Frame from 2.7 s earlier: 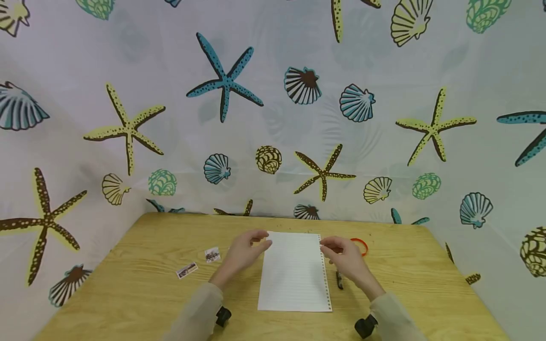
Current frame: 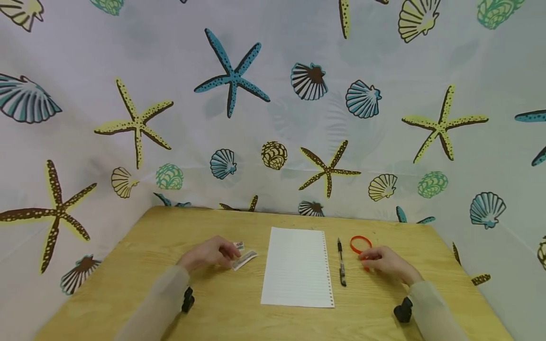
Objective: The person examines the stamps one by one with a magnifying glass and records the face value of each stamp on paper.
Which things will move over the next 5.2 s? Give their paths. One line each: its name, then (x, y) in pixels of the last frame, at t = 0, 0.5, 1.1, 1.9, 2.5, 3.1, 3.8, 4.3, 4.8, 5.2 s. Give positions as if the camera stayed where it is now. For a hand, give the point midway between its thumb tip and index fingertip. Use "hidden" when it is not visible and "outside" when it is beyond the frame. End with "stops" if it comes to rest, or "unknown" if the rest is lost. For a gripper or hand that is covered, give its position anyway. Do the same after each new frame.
orange magnifying glass: (363, 249) (363, 249) (363, 248) (363, 248) (363, 247) (358, 242) (344, 239) (328, 240) (310, 243) (299, 247)
right hand: (337, 251) (337, 252) (340, 252) (339, 248) (340, 246) (339, 242) (329, 242) (318, 243) (302, 243) (293, 243)

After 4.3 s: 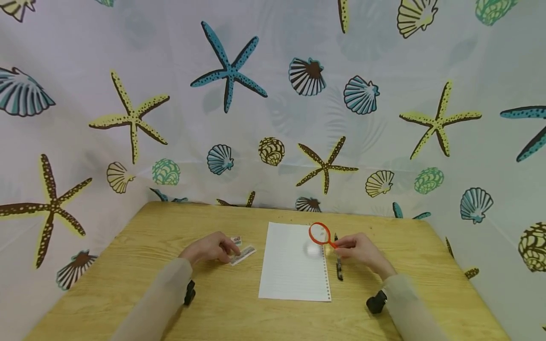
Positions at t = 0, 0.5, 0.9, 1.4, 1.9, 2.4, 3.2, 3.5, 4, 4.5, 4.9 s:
orange magnifying glass: (324, 237) (306, 240) (295, 243) (283, 248) (272, 251) (264, 256) (253, 258) (251, 259) (244, 262) stops
right hand: (314, 240) (299, 239) (290, 240) (278, 243) (269, 245) (263, 249) (254, 249) (252, 250) (246, 252) stops

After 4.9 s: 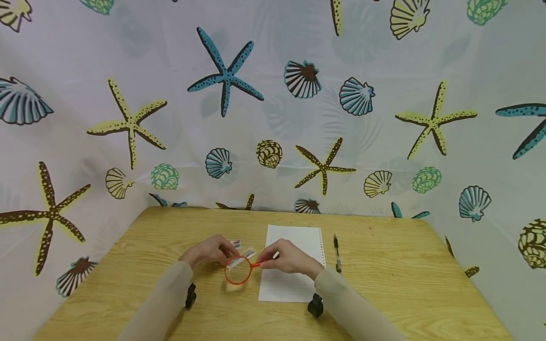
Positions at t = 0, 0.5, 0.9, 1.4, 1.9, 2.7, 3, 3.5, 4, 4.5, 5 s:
orange magnifying glass: (244, 268) (241, 268) (241, 267) (241, 268) (249, 261) (274, 252) (283, 247) (304, 239) (321, 236) (339, 237) (350, 243)
left hand: (224, 251) (223, 251) (222, 250) (223, 251) (224, 250) (229, 246) (235, 241) (246, 237) (253, 239) (257, 241) (259, 241)
right hand: (246, 256) (244, 256) (244, 255) (244, 256) (251, 252) (272, 245) (280, 242) (295, 238) (308, 235) (322, 235) (333, 239)

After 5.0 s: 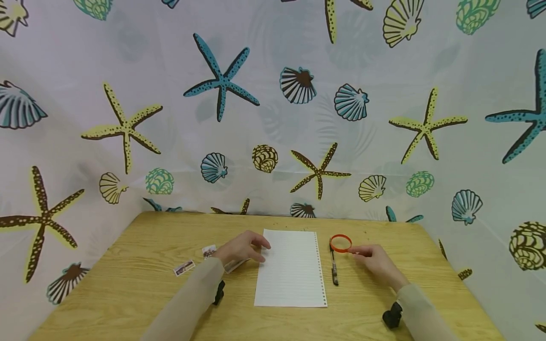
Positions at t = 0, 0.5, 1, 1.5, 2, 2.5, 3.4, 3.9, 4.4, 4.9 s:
orange magnifying glass: (346, 246) (353, 248) (357, 251) stops
right hand: (329, 243) (333, 245) (332, 250) (332, 251) (332, 253) (332, 251) (322, 244) (313, 247) (309, 248) (309, 250)

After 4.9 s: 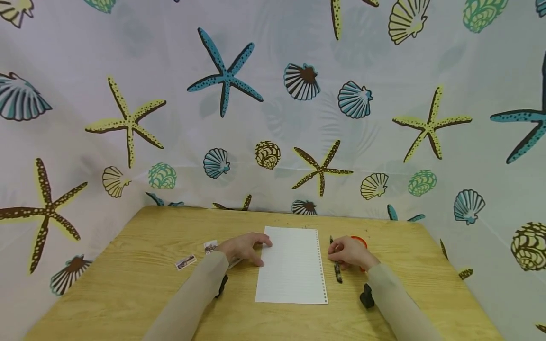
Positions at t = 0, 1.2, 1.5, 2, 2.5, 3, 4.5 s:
black and clear pen: (335, 260) (330, 255) (325, 256) (310, 257) (304, 252) (311, 237) (292, 238)
right hand: (310, 247) (305, 239) (300, 239) (287, 240) (282, 236) (281, 232) (260, 237)

